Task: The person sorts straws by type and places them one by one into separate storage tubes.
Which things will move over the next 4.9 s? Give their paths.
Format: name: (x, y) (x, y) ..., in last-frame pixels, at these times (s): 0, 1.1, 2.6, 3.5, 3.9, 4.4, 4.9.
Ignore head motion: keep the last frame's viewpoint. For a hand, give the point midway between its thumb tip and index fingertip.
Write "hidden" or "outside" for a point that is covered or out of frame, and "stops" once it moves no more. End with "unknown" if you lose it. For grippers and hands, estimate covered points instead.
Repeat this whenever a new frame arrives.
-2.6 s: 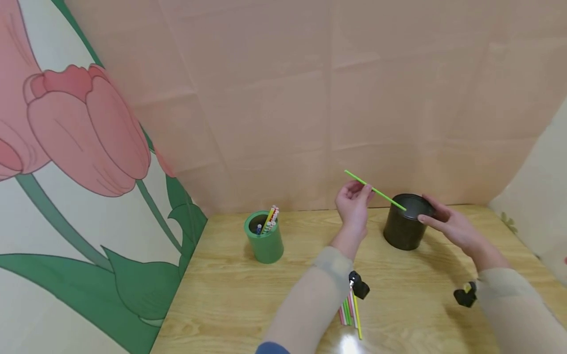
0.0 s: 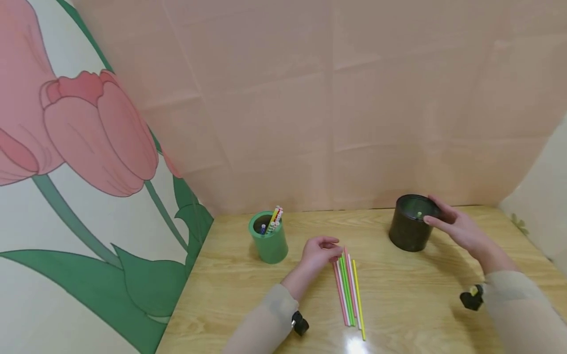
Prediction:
pink straw: (339, 290) (339, 290) (308, 288) (313, 288) (311, 286) (303, 283) (290, 276)
left hand: (351, 246) (347, 266) (343, 268) (343, 268) (344, 269) (342, 266) (339, 256)

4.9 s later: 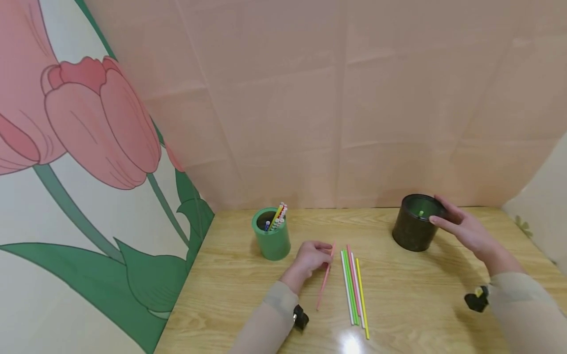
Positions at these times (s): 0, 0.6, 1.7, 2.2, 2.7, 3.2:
pink straw: (325, 278) (337, 260) (351, 212) (363, 203) (379, 201) (385, 191)
left hand: (343, 254) (347, 235) (354, 206) (367, 194) (381, 188) (388, 183)

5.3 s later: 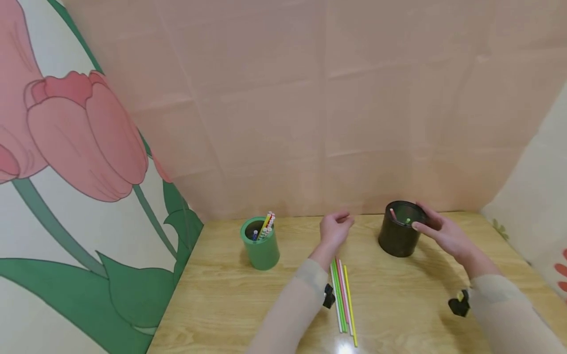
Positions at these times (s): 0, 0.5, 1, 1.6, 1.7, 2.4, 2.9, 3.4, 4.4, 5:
left hand: (364, 217) (348, 237) (345, 254) (341, 267) (342, 269) (343, 274) (343, 274) (342, 276) stops

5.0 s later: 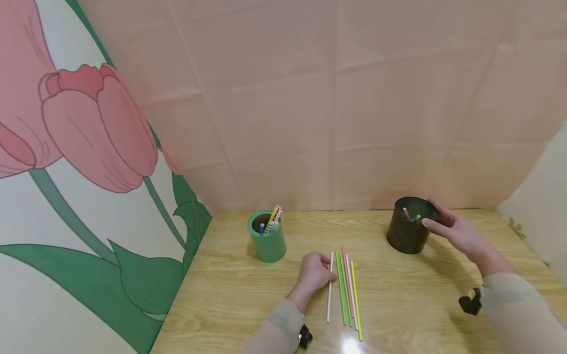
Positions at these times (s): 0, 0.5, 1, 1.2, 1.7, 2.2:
white straw: (330, 287) (329, 287) (327, 285) (325, 284) (322, 281) (317, 273)
left hand: (344, 272) (342, 272) (341, 271) (339, 271) (340, 269) (336, 263)

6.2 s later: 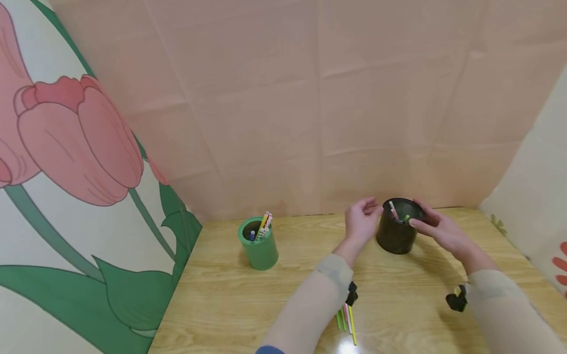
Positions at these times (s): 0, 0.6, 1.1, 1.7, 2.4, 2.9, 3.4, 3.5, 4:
green straw: (338, 322) (338, 322) (338, 322) (338, 322) (338, 322) (338, 322) (331, 301) (331, 301) (323, 302)
left hand: (391, 203) (383, 204) (365, 214) (340, 244) (337, 264) (342, 270) stops

